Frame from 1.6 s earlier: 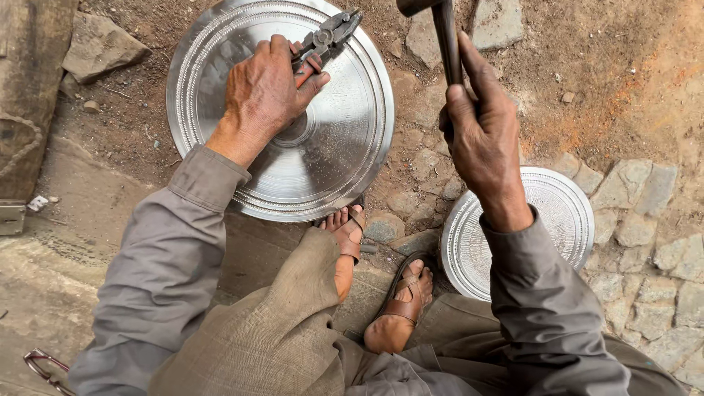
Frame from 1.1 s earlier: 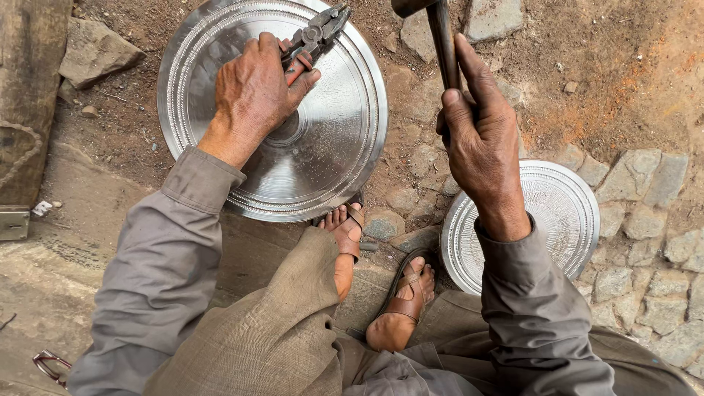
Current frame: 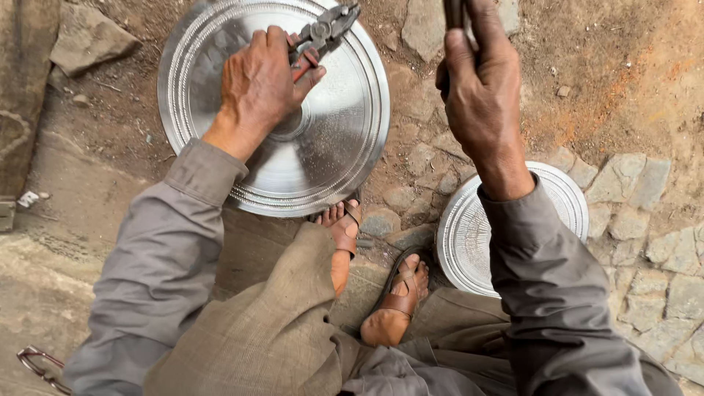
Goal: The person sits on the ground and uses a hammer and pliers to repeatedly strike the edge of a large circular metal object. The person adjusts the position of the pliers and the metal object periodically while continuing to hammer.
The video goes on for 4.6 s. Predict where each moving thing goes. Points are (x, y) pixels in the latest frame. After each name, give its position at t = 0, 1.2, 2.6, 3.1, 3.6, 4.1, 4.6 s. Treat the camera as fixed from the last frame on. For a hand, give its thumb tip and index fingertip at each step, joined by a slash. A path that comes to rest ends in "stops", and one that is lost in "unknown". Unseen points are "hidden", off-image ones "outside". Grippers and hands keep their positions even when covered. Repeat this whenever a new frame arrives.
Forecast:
small hammer with a dark wooden handle: (454, 17) (556, 57) hidden (455, 51) (477, 57) (481, 60) (485, 63)
right hand: (454, 47)/outside outside unknown

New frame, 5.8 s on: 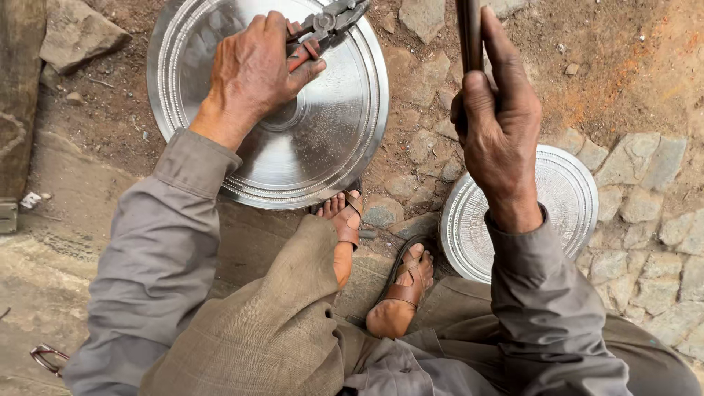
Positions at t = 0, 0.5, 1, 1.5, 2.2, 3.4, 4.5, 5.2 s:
small hammer with a dark wooden handle: (470, 33) (476, 44) (595, 69) (426, 43) (495, 55) (485, 55) (555, 22) (428, 129)
red-handled pliers: (323, 26) (322, 30) (325, 32) (330, 35) (325, 36) (329, 38) stops
left hand: (323, 70)/(283, 34) (323, 73)/(283, 36) (324, 71)/(282, 41) (324, 70)/(287, 41) (325, 76)/(286, 40) (323, 80)/(287, 37) (332, 78)/(298, 42) (329, 81)/(293, 42)
right hand: (472, 75)/(489, 24) (478, 84)/(498, 42) (579, 68)/(603, 1) (445, 83)/(452, 42) (481, 85)/(501, 48) (482, 92)/(506, 48) (547, 59)/(564, 15) (424, 135)/(429, 125)

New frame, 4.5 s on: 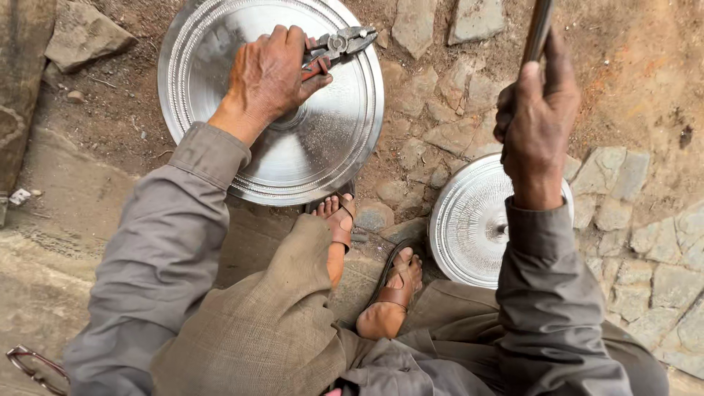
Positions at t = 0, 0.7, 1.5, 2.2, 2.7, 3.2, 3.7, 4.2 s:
small hammer with a dark wooden handle: (537, 35) (420, 136) (441, 109) (395, 55) (465, 68) (461, 72) (647, 164) (442, 66)
right hand: (530, 68)/(544, 29) (416, 141)/(421, 132) (436, 136)/(449, 108) (421, 61)/outside (454, 121)/(478, 77) (453, 120)/(477, 77) (602, 111)/(677, 27) (450, 116)/(453, 75)

